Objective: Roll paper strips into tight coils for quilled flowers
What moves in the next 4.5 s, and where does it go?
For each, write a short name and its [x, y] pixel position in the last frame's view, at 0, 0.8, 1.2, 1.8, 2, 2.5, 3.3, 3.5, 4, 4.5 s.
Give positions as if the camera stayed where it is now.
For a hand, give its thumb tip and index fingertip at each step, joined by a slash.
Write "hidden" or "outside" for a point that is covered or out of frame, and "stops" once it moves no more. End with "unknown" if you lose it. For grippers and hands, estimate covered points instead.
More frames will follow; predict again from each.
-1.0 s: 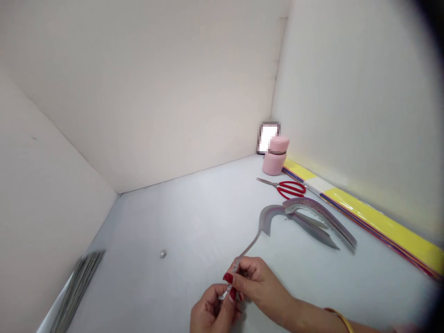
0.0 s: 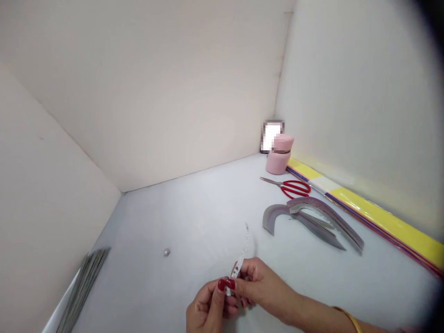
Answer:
white patterned paper strip: [238, 266] [238, 262] [239, 262] [239, 262] [238, 262] [229, 264] [229, 267] stops
left hand: [221, 278]/[227, 280] [228, 284]/[229, 292] [226, 283]/[228, 292] [231, 285]/[234, 296] [232, 284]/[235, 291] [231, 286]/[221, 274] [226, 283]/[216, 272] [227, 286]/[217, 272] stops
right hand: [226, 285]/[232, 293] [228, 275]/[235, 284] [230, 268]/[236, 282] [229, 271]/[237, 288] [230, 269]/[236, 284] [226, 281]/[235, 285] [226, 279]/[234, 283] [226, 280]/[236, 283] stops

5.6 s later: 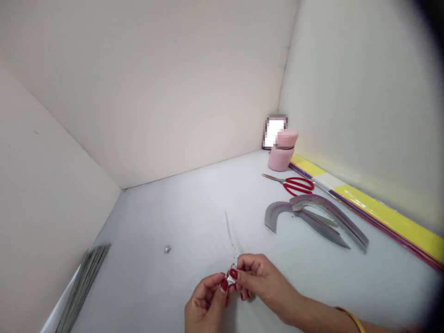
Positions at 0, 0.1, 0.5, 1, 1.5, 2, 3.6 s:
white patterned paper strip: [233, 265] [233, 266] [231, 265] [228, 269] [225, 270] [220, 271] [209, 277]
left hand: [229, 280]/[224, 277] [228, 280]/[223, 277] [229, 283]/[220, 276] [229, 282]/[219, 275] [228, 278]/[230, 287] [228, 280]/[230, 288] [225, 276]/[225, 294]
right hand: [229, 271]/[238, 283] [228, 271]/[238, 281] [229, 271]/[236, 283] [228, 278]/[235, 288] [231, 278]/[234, 290] [228, 278]/[234, 286] [228, 293]/[232, 297]

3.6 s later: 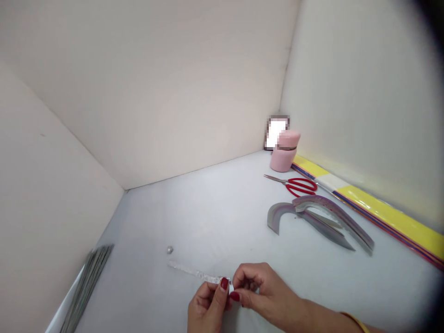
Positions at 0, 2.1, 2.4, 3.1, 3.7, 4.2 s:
white patterned paper strip: [212, 278] [235, 284] [232, 281] stops
right hand: [232, 295]/[235, 299] [237, 289]/[234, 298] [235, 283]/[238, 299] stops

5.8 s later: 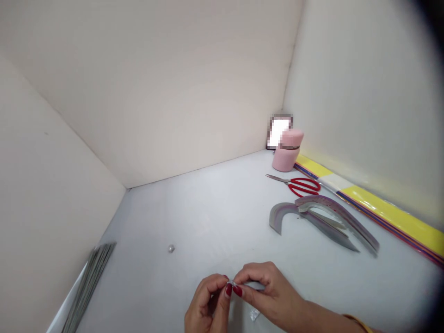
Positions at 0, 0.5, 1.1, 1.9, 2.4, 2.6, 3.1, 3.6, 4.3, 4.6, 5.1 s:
right hand: [234, 291]/[231, 295] [235, 289]/[231, 302] [233, 279]/[228, 293] [230, 290]/[237, 294] [235, 287]/[240, 293] [236, 287]/[240, 293] [233, 284]/[235, 291] [234, 285]/[237, 296] [235, 280]/[240, 292] [233, 279]/[240, 291] [234, 275]/[240, 289]

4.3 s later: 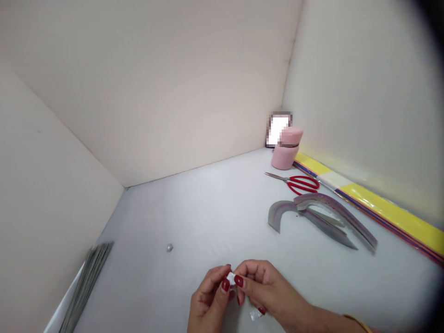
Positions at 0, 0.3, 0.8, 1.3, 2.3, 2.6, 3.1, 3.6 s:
left hand: [227, 280]/[227, 269] [230, 282]/[231, 273] [229, 279]/[233, 271] [229, 280]/[235, 275] [232, 289]/[236, 274] [229, 283]/[232, 274] [226, 286]/[230, 278] [233, 286]/[235, 273]

